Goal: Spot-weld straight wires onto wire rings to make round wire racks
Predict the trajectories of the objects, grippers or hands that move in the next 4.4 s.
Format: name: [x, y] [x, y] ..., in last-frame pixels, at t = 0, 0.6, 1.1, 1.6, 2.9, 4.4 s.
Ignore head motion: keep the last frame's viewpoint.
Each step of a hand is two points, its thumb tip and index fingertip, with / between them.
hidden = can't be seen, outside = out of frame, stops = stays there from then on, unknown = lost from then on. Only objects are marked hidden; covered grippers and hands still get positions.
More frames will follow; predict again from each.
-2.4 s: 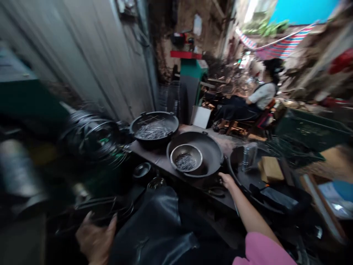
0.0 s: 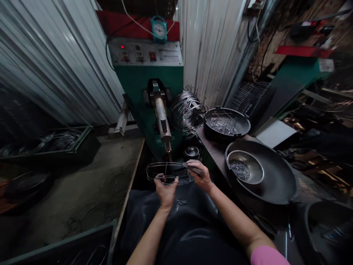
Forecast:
round wire rack: [169, 173] [167, 175] [165, 171] [167, 172] [166, 165] [169, 162]
flat metal hand tool: [194, 169] [191, 170] [194, 168] [195, 165] [182, 157] [187, 150]
left hand: [176, 177]/[164, 175] [173, 177]/[160, 176] [172, 176]/[160, 174] [174, 177]/[162, 173] [175, 169]/[165, 166] [172, 166]/[162, 164]
right hand: [191, 169]/[190, 164] [190, 171]/[188, 170] [191, 169]/[191, 169] [193, 168]/[191, 161] [178, 159]/[178, 157] [186, 151]/[185, 150]

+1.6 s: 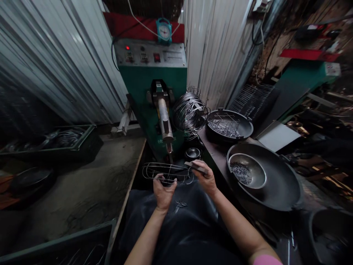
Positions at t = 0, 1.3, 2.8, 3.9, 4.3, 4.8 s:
round wire rack: [168, 173] [167, 167] [170, 163] [170, 162] [171, 164] [167, 165]
flat metal hand tool: [196, 167] [183, 159] [188, 151] [184, 147] [193, 150] [185, 151]
left hand: [174, 179]/[163, 175] [176, 171]/[166, 168] [173, 167]/[163, 165] [170, 164]/[161, 164] [166, 168]/[161, 169] [162, 169]/[159, 170]
right hand: [194, 171]/[192, 163] [179, 161]/[179, 159] [187, 153]/[186, 151] [181, 151]/[182, 149] [191, 153]/[192, 150] [181, 155]/[181, 152]

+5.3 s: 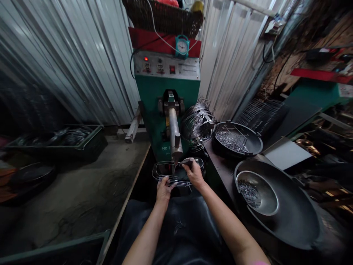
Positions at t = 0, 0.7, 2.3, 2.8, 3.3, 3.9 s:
flat metal hand tool: [187, 161] [203, 169] [199, 166] [204, 166] [209, 166] [191, 173]
left hand: [168, 177]/[166, 179] [183, 176]/[172, 176] [177, 183]/[169, 177] [181, 184]/[178, 178] [185, 186]/[175, 183] [179, 187]/[170, 185]
right hand: [184, 164]/[184, 163] [203, 170]/[202, 167] [196, 167]/[195, 166] unknown

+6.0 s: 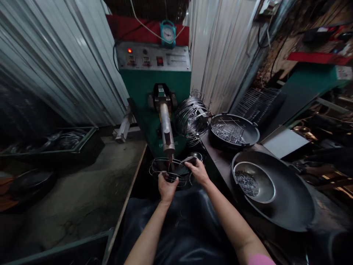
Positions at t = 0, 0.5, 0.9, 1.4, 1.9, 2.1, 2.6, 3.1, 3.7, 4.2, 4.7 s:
round wire rack: [171, 170] [174, 173] [171, 173] [170, 170] [171, 171] [174, 170] [177, 176] [177, 175] [175, 175] stops
flat metal hand tool: [188, 160] [196, 161] [196, 163] [181, 161] [178, 163] [178, 163] [181, 166] [181, 164] [180, 163] stops
left hand: [176, 177]/[167, 173] [177, 177]/[167, 176] [171, 176]/[161, 177] [171, 173]/[161, 174] [172, 174]/[161, 170] [172, 180]/[165, 175] [169, 180]/[169, 168] [168, 178]/[170, 167] [168, 177]/[169, 166] [166, 171]/[168, 162] [165, 171]/[169, 161]
right hand: [184, 162]/[184, 162] [196, 162]/[195, 158] [194, 165]/[192, 162] [181, 163]/[178, 160] [181, 166]/[178, 162] [182, 166]/[179, 163] [183, 170]/[181, 166] [183, 167]/[179, 164] [182, 166]/[179, 162] stops

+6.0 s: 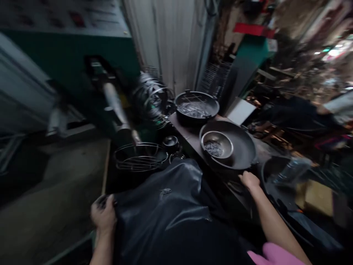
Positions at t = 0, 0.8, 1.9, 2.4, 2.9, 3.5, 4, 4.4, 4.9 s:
round wire rack: [141, 157] [141, 156] [142, 157] [144, 158] [146, 156] [141, 160] [140, 177] [117, 190] [128, 188]
left hand: [112, 196]/[105, 197] [144, 166]/[137, 166] [150, 173]/[148, 171] [141, 168]/[137, 166] [142, 170]/[134, 164] [135, 175]/[127, 172] [130, 194]/[117, 189] [109, 215]/[101, 213] [114, 208]/[106, 207]
right hand: [238, 175]/[240, 177] [181, 176]/[179, 176] [166, 209]/[163, 208] [168, 211]/[162, 207] [169, 195]/[167, 196] [174, 190]/[173, 190] [180, 185]/[180, 186] [183, 195]/[182, 194] [181, 197]/[177, 193]

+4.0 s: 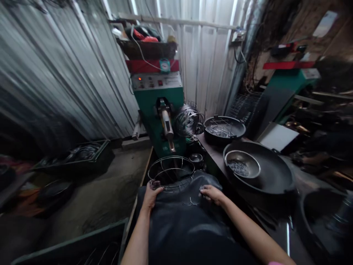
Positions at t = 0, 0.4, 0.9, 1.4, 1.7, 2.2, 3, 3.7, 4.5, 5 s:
round wire rack: [172, 174] [157, 177] [163, 179] [162, 176] [163, 178] [166, 171] [168, 161] [169, 163] [163, 154] [163, 147]
left hand: [162, 187]/[155, 181] [148, 195]/[144, 193] [151, 192]/[146, 191] [151, 191]/[147, 190] [153, 191]/[148, 189] [156, 183]/[149, 180] [158, 171]/[154, 172] [156, 171]/[154, 174] [151, 155]/[146, 161] [153, 150]/[147, 156]
right hand: [201, 191]/[201, 192] [203, 203]/[201, 201] [200, 205]/[197, 201] [195, 202]/[194, 201] [202, 189]/[200, 189] [204, 190]/[201, 190] [207, 176]/[207, 177] [208, 175]/[210, 176] [201, 169]/[201, 168] [177, 155]/[177, 156]

